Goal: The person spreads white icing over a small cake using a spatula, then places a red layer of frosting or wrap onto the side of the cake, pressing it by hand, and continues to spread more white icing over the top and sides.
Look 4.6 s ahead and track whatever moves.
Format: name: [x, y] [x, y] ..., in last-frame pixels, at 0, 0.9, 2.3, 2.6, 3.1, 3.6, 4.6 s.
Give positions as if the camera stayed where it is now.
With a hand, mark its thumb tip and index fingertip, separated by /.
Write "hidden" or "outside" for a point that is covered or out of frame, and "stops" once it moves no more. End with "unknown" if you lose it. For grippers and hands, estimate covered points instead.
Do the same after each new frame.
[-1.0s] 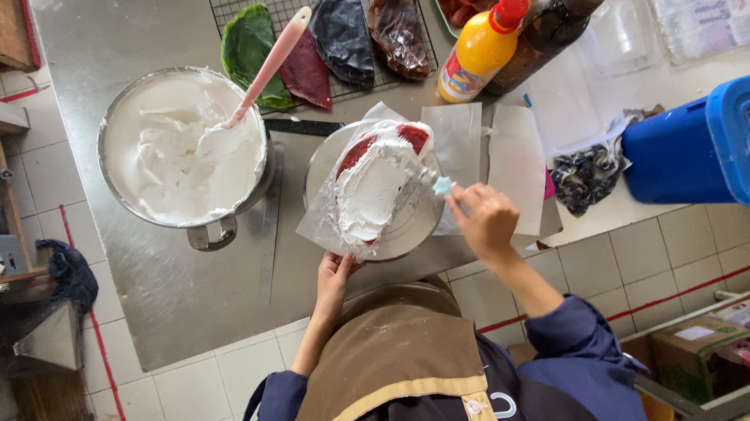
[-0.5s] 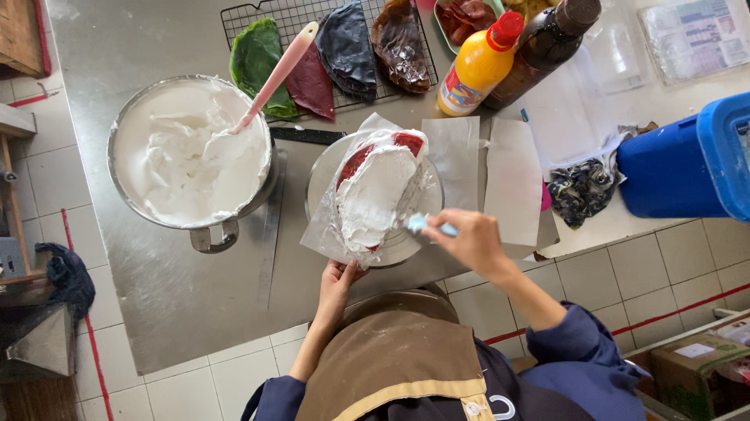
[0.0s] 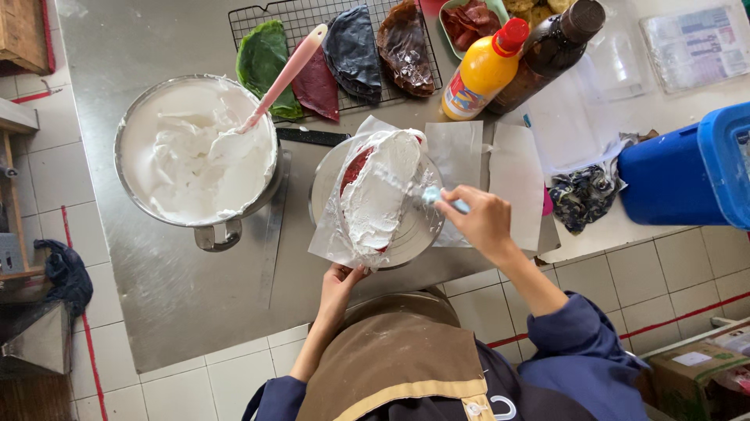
icing spatula with light blue handle: [427, 193] [406, 187] [413, 180] [411, 182] [409, 188] [413, 182] [403, 186]
left hand: [360, 265]/[362, 258] [341, 255]/[350, 251] [341, 252]/[350, 250] [340, 252]/[349, 250] [329, 242]/[337, 236] [327, 240]/[334, 233] [346, 257]/[351, 251]
right hand: [441, 198]/[453, 197] [419, 195]/[429, 194] [428, 189]/[440, 186] [424, 195]/[434, 193] [426, 205]/[431, 200] [426, 198]/[434, 196] [420, 193]/[432, 191]

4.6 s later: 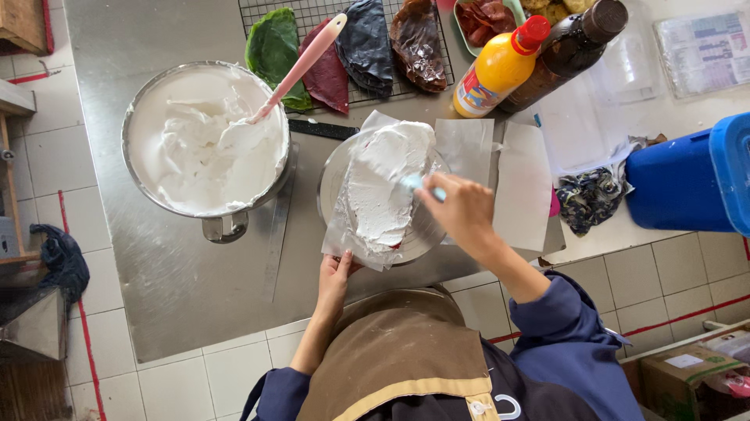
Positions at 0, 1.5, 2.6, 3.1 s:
icing spatula with light blue handle: [407, 180] [443, 191] [415, 239] [432, 211]
left hand: [347, 251]/[352, 246] [336, 246]/[341, 233] stops
right hand: [424, 187]/[436, 186] [456, 201]/[464, 207] [429, 245]/[437, 247] [444, 226]/[453, 226]

